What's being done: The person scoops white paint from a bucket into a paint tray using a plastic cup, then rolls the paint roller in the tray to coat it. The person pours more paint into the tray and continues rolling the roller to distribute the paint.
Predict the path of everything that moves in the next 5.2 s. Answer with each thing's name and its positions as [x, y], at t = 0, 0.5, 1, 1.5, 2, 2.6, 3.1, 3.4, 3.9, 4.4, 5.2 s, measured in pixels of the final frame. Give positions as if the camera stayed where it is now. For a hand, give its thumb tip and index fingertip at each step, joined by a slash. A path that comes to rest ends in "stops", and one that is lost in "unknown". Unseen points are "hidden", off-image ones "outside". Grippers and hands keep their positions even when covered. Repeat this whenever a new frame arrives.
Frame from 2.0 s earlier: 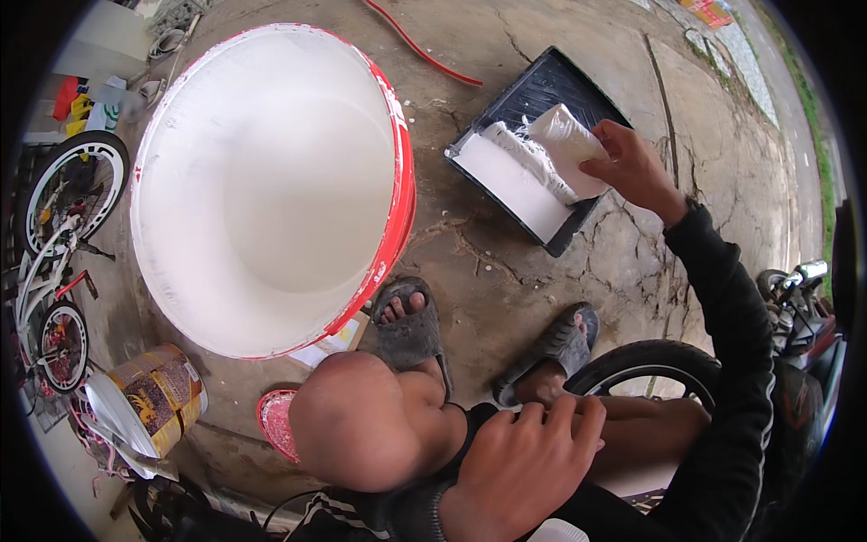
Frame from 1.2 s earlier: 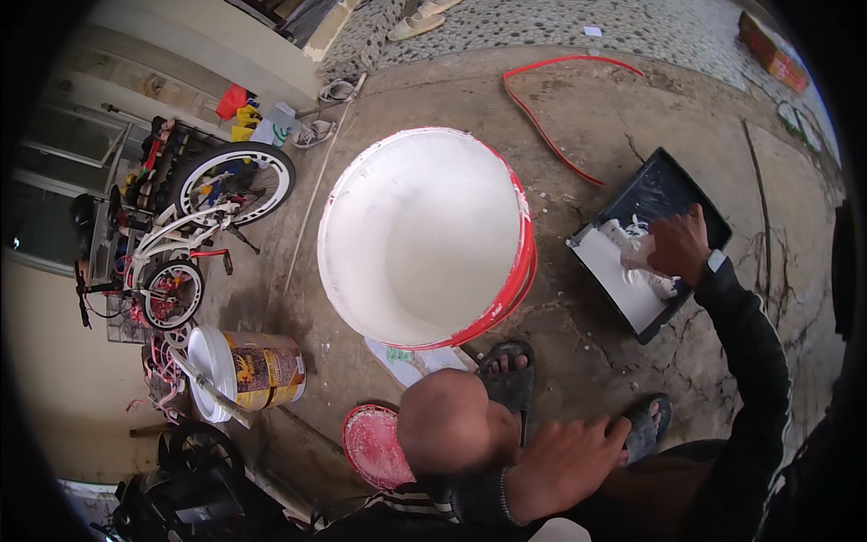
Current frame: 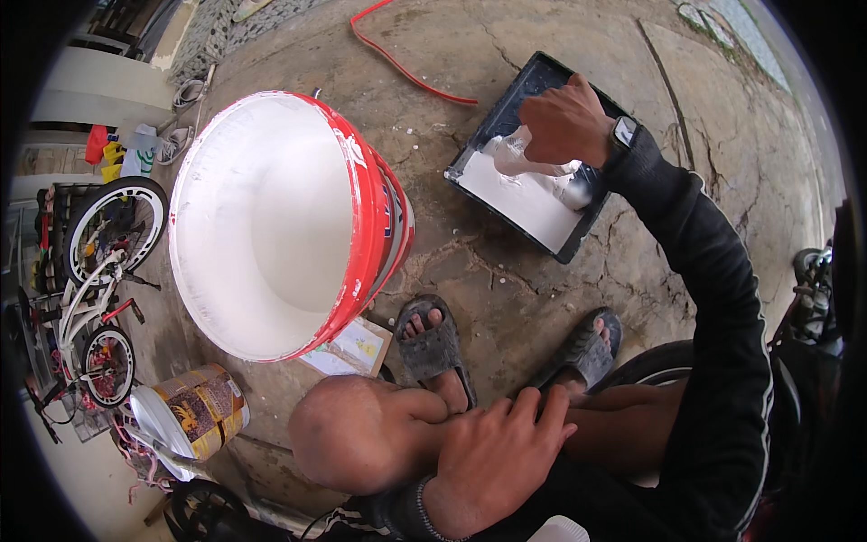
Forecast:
paint-covered plastic cup: [526, 156] [521, 156] [524, 157] [529, 157] [535, 157] [537, 157] [537, 143] [528, 128] [519, 128] [513, 125] [504, 122]
right hand: [551, 146]/[555, 139] [540, 144]/[548, 139] [542, 147]/[549, 136] [538, 146]/[549, 133] [541, 144]/[551, 132] [539, 140]/[545, 130] [542, 122]/[542, 121] [528, 111]/[540, 103] [515, 121]/[525, 105] [511, 112]/[521, 99] [503, 110]/[512, 96]

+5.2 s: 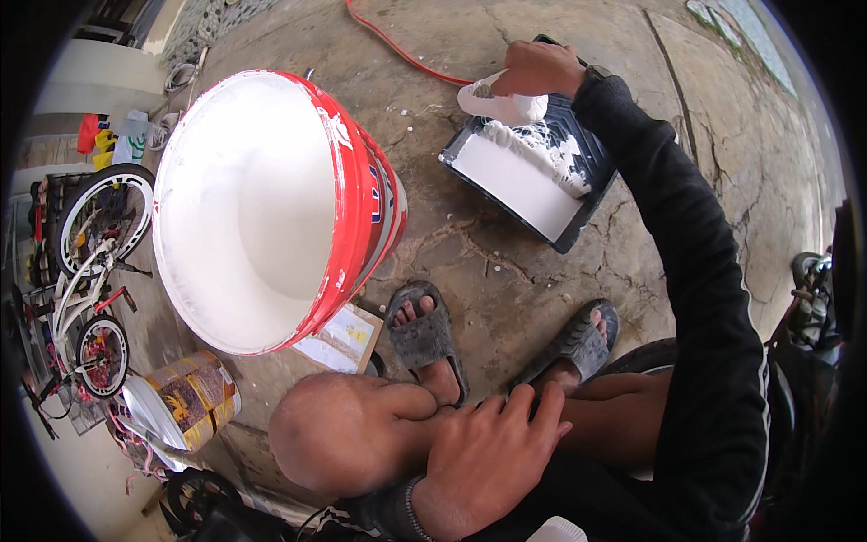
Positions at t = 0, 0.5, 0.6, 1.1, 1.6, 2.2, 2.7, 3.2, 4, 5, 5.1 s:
paint-covered plastic cup: [503, 104] [503, 104] [506, 104] [521, 111] [531, 121] [530, 131] [532, 131] [536, 135] [554, 133] stops
left hand: [561, 428]/[548, 393] [565, 427]/[551, 393] [566, 427]/[552, 393] [567, 431]/[557, 392] [561, 421]/[556, 396] [534, 376]/[528, 367] [552, 387]/[547, 367] [557, 381]/[539, 372] [546, 398]/[568, 332] [555, 397]/[573, 333] unknown
right hand: [502, 92]/[512, 78] [503, 93]/[514, 79] [507, 93]/[517, 78] [522, 96]/[531, 84] [537, 108]/[551, 99] [539, 123]/[553, 112] [542, 122]/[549, 111] [539, 128]/[548, 118] [556, 124]/[567, 112] stops

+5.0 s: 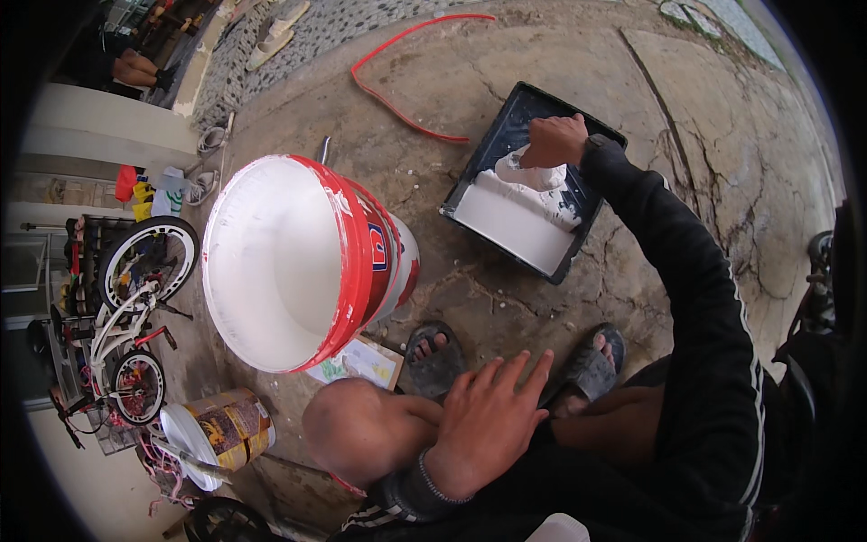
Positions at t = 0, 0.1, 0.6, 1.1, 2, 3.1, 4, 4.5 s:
paint-covered plastic cup: [531, 172] [531, 173] [527, 175] [532, 176] [552, 190] [547, 177] [547, 176] [556, 182]
right hand: [532, 166]/[544, 155] [534, 168]/[544, 155] [529, 167]/[540, 153] [532, 168]/[538, 157] [556, 179]/[562, 167] [547, 165]/[552, 153] [548, 164]/[552, 152] [558, 171]/[568, 160]

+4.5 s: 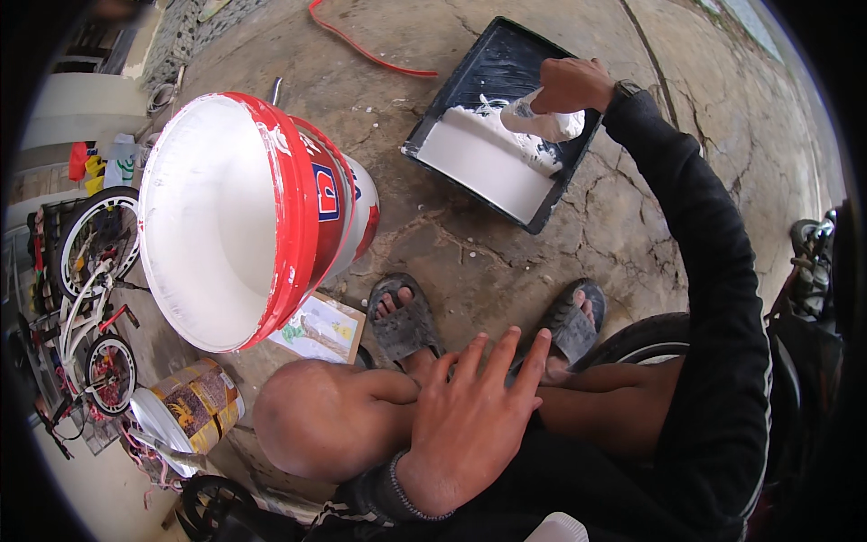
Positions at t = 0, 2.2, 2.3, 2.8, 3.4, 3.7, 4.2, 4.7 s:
paint-covered plastic cup: [542, 121] [542, 131] [542, 131] [545, 137] [545, 138] [546, 138] [550, 141] [553, 142]
right hand: [545, 109]/[555, 98] [544, 119]/[554, 107] [543, 120]/[554, 107] [546, 126]/[559, 113] [547, 128]/[558, 115] [547, 128]/[558, 114] [551, 129]/[564, 117] [554, 132]/[567, 118]

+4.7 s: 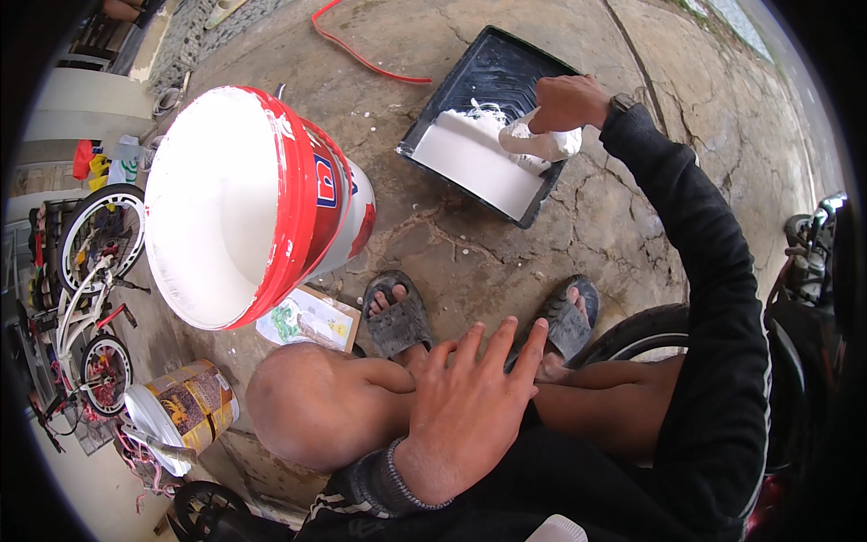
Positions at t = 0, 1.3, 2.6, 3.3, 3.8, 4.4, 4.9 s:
paint-covered plastic cup: [540, 140] [549, 144] [522, 132] [538, 123] [513, 15] [268, 170] [271, 232]
right hand: [540, 129]/[553, 117] [552, 132]/[563, 121] [535, 121]/[539, 106] [555, 136]/[549, 116] [528, 48]/[498, 4] [266, 137]/[269, 138] [278, 210]/[267, 208]

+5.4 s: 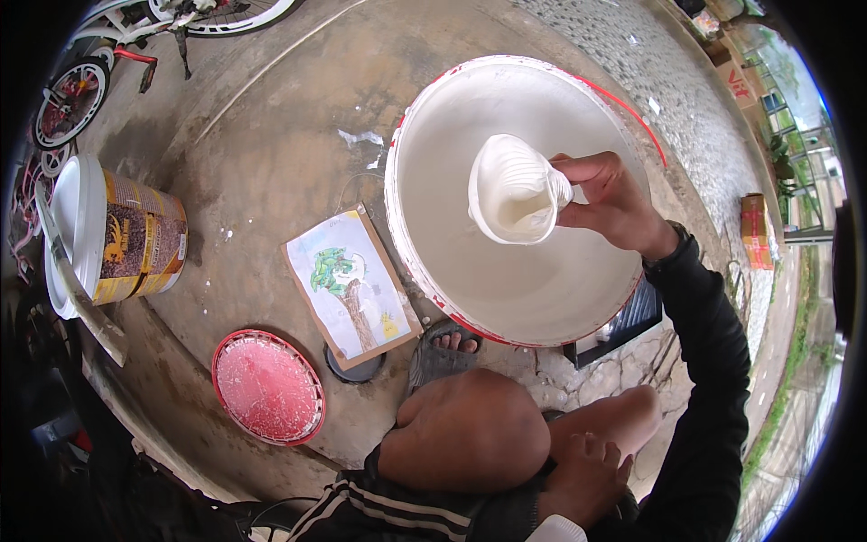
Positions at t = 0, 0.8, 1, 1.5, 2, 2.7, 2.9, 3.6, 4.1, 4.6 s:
paint-covered plastic cup: [518, 190] [651, 193] [664, 201] [671, 208] [675, 204] [685, 201] [710, 223] [661, 299] [620, 311] [635, 324]
right hand: [546, 220]/[522, 177] [659, 235]/[648, 195] [670, 242]/[661, 206] [679, 241]/[669, 210] [677, 235]/[667, 207] [680, 226]/[674, 200] [701, 251]/[700, 223] [662, 319]/[664, 300] [627, 321]/[629, 309] [645, 323]/[643, 310]

